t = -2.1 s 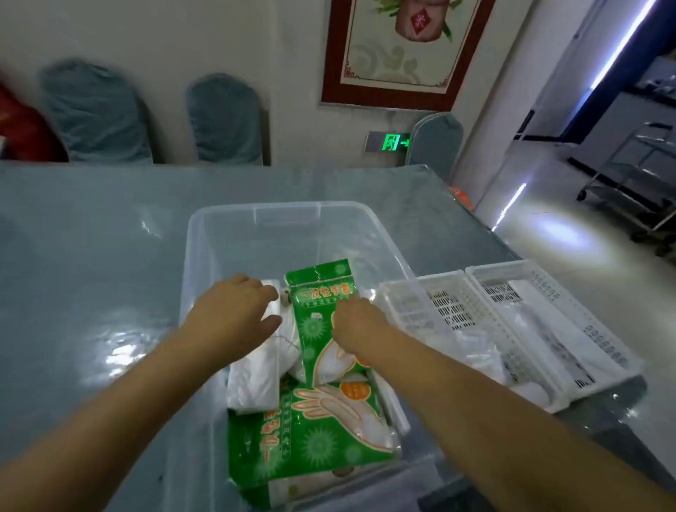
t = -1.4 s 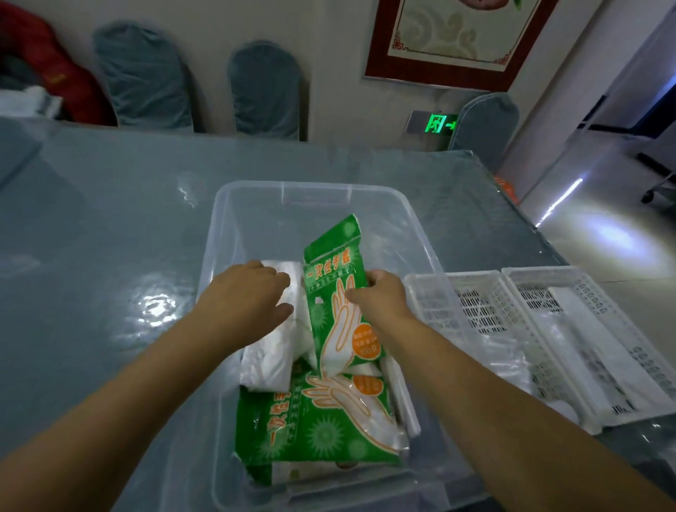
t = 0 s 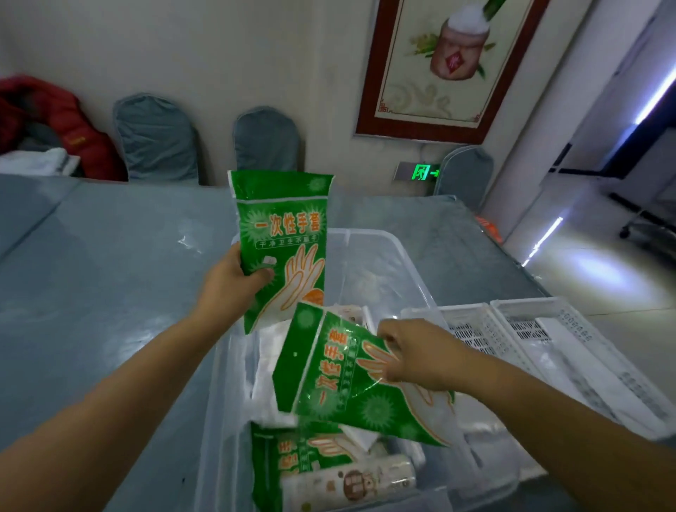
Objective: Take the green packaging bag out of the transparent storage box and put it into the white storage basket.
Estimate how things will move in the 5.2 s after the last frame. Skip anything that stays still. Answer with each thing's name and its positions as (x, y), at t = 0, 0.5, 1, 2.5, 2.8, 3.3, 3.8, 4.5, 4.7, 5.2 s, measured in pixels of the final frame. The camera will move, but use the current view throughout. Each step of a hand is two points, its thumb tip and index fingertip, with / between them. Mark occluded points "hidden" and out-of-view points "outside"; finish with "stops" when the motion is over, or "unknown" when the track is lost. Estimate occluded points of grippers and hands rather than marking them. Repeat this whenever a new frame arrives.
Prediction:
green disposable glove pack: (283, 245) (314, 207) (407, 232) (486, 320) (469, 324) (469, 322) (494, 321) hidden hidden hidden
green disposable glove pack: (361, 378) (376, 253) (414, 241) (486, 328) (471, 331) (469, 330) (468, 321) stops
green disposable glove pack: hidden (323, 410) (323, 410) hidden hidden hidden hidden (334, 412) (331, 417) (374, 388)
left hand: (270, 268)/(269, 251) (325, 247)/(344, 251) (399, 251)/(394, 234) (467, 338)/(452, 300) (464, 351)/(451, 312) (464, 347)/(444, 311) (484, 254)/(469, 243) (308, 412)/(302, 410) (309, 417)/(304, 411) (313, 382)/(332, 372)
right hand: (380, 374)/(385, 354) (390, 267)/(415, 252) (435, 235)/(440, 237) (466, 323)/(476, 312) (458, 328)/(448, 300) (460, 307)/(458, 303) (477, 261)/(471, 254) (385, 290)/(378, 295) (387, 282)/(379, 287) (391, 282)/(384, 290)

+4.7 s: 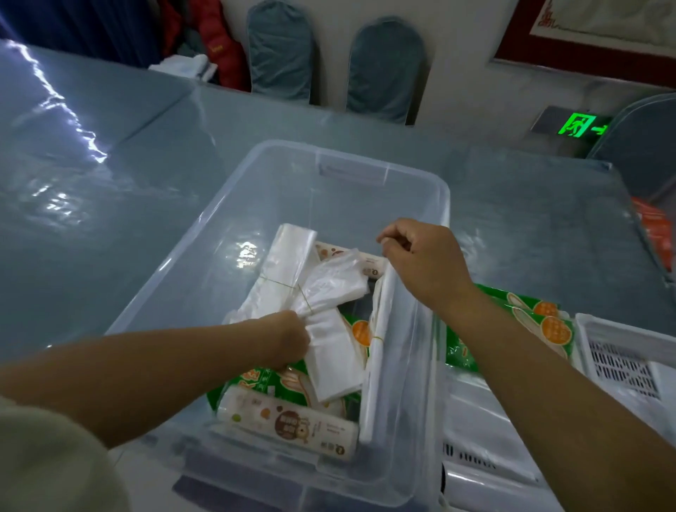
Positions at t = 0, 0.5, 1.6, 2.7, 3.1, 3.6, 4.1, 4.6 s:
green disposable glove pack: (301, 359) (321, 347) (612, 240) (515, 335) (496, 362) (491, 355) (498, 379) (498, 379)
loose clear plastic gloves: (481, 412) (481, 412) (481, 412) (499, 424) (505, 436) (514, 421) (532, 403) (534, 343)
left hand: (282, 350)/(282, 342) (263, 315)/(285, 313) (497, 210)/(532, 172) (492, 434)/(506, 378) (490, 433)/(495, 419) (487, 422)/(501, 412) (514, 392)/(514, 391) (511, 333)/(518, 302)
right hand: (389, 236)/(377, 240) (394, 238)/(383, 245) (627, 241)/(621, 253) (551, 310)/(548, 310) (541, 337)/(537, 325) (541, 329)/(540, 318) (560, 323)/(553, 316) (627, 320)/(607, 304)

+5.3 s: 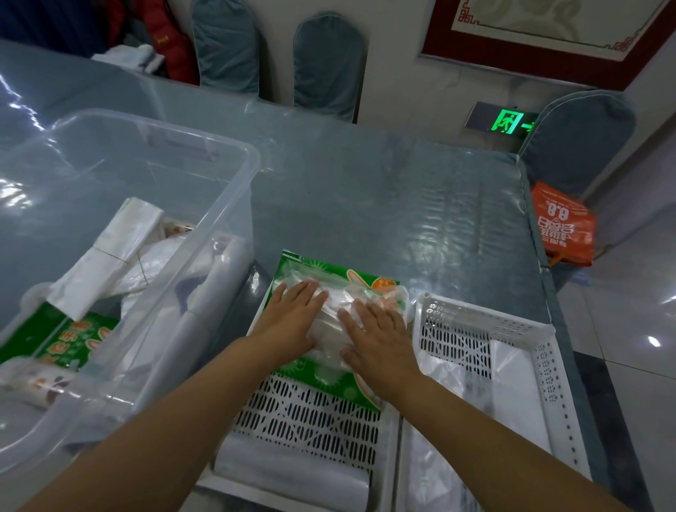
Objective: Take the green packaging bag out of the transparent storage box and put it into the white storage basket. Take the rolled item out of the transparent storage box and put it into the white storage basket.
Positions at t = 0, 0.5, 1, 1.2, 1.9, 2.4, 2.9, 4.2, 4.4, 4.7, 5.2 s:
printed roll of plastic bags: (42, 383) (42, 383) (42, 383) (42, 383) (16, 383) outside outside outside outside outside (115, 247)
printed roll of plastic bags: hidden hidden hidden hidden hidden hidden hidden (128, 219) (99, 182) (187, 241) (287, 422)
long white banded bag bundle: (107, 255) (107, 255) (107, 255) (107, 255) (107, 255) (107, 255) (97, 258) (100, 298) stops
left hand: (317, 334)/(327, 284) (312, 307)/(319, 288) (15, 254)/(31, 241) outside outside outside (7, 165)/outside (11, 169)/outside outside outside (102, 285)/(101, 204)
right hand: (343, 349)/(343, 311) (353, 309)/(348, 297) (120, 220)/(112, 221) (42, 233)/(43, 237) (15, 402)/(49, 374) (34, 218)/(59, 191) (91, 270)/(85, 230) (136, 217)/(153, 195) (123, 201)/(145, 168) (212, 280)/(231, 256) (311, 453)/(328, 421)

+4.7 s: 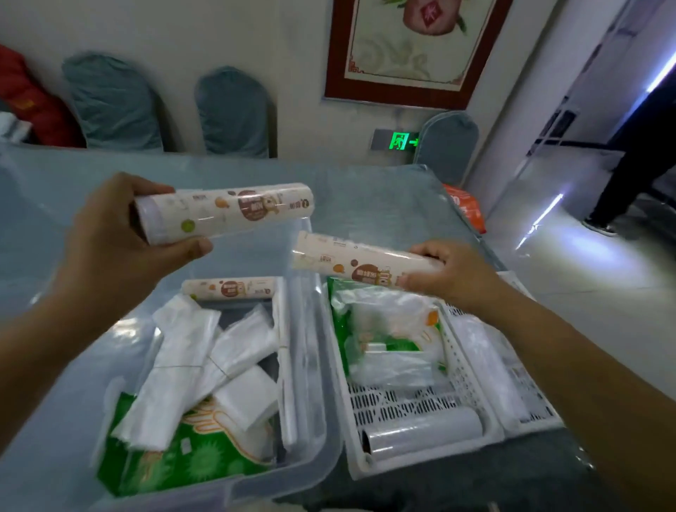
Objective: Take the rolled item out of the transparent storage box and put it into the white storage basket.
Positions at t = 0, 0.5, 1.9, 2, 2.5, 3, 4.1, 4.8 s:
green disposable glove pack: (375, 293) (375, 293) (375, 293) (375, 293) (375, 293) (375, 293) (375, 293) (388, 288)
printed roll of plastic bags: (227, 211) (384, 264) (419, 365) (412, 369) stops
printed roll of plastic bags: (364, 265) (415, 390) (419, 399) stops
loose clear plastic gloves: (386, 311) (386, 311) (386, 311) (386, 311) (386, 311) (386, 311) (408, 319) (402, 324)
small folded clear plastic bag: (393, 369) (393, 369) (456, 281) (456, 286) (435, 280) (422, 335) (398, 345) (398, 345)
left hand: (210, 248)/(175, 196) (387, 294)/(348, 248) (401, 382)/(399, 352) (390, 385)/(385, 358) (423, 371)/(411, 349) (417, 357)/(407, 324) (392, 307)/(388, 291) (389, 293)/(380, 271)
right hand: (395, 284)/(402, 264) (448, 397)/(440, 377) (482, 301)/(488, 301) (482, 304)/(488, 304) (464, 300)/(469, 300) (432, 296)/(427, 293) (431, 283)/(416, 283) (414, 269)/(410, 270)

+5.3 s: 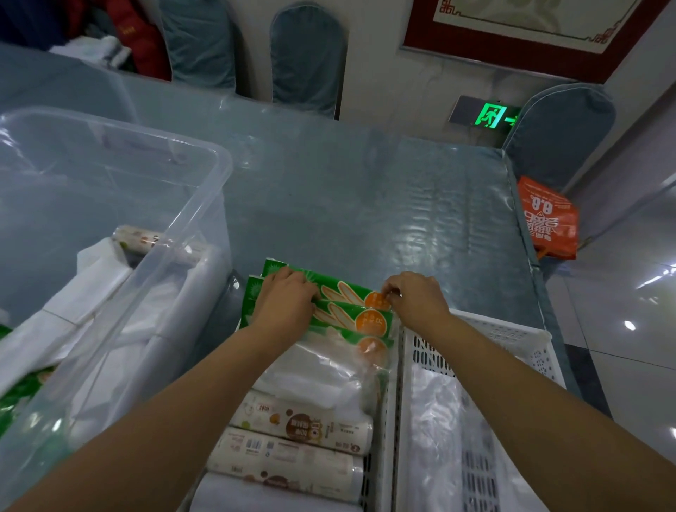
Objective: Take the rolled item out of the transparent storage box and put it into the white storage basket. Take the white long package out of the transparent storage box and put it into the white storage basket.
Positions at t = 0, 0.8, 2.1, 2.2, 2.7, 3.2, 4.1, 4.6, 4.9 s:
printed roll of plastic bags: (287, 464) (287, 464) (287, 464) (287, 464) (293, 464) (292, 468) (311, 462) stops
long white banded bag bundle: (58, 317) (58, 317) (58, 317) (58, 317) (58, 317) (58, 317) (58, 317) (51, 329) (70, 325)
left hand: (313, 296)/(319, 288) (306, 306)/(304, 268) (217, 460)/(201, 448) (224, 454)/(204, 445) (224, 463)/(219, 433) (212, 471)/(212, 459) outside outside outside
right hand: (391, 290)/(380, 292) (383, 297)/(377, 290) (379, 468)/(382, 464) (370, 481)/(375, 474) (361, 490)/(376, 473) (350, 497)/(365, 491) outside/(1, 273) (33, 325)/(20, 302) (45, 310)/(43, 299)

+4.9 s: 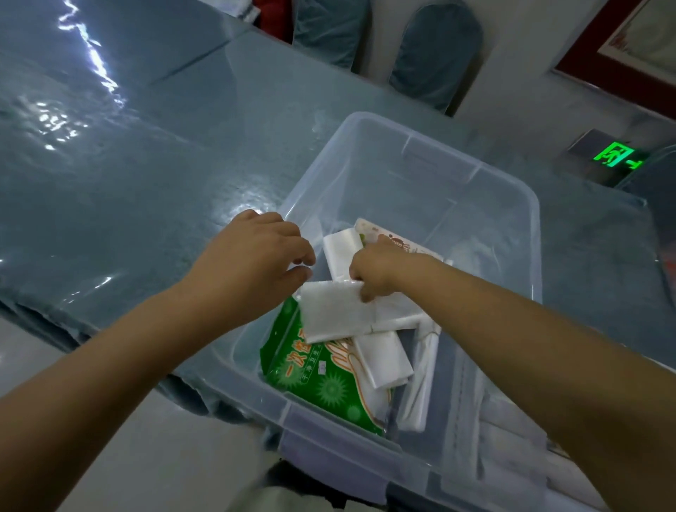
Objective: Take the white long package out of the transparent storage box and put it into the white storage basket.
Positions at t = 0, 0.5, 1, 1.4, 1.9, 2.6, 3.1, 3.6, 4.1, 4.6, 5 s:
long white banded bag bundle: (361, 309) (361, 320) (400, 270) (563, 224) outside outside outside outside outside outside outside
long stack of clear plastic bags: (660, 449) (660, 449) (660, 449) (660, 449) (660, 449) (660, 449) (634, 495) (638, 487) (645, 490) (659, 499) (655, 494)
left hand: (312, 262)/(317, 256) (310, 259)/(313, 259) (329, 274)/(328, 255) (546, 240)/(531, 218) outside outside (646, 498)/(663, 507) (665, 472)/(665, 477) (673, 479)/(669, 484) (667, 477)/outside outside/(672, 414)
right hand: (361, 297)/(370, 289) (366, 325)/(365, 293) (385, 274)/(396, 265) (558, 206)/(559, 196) outside outside outside outside outside outside outside

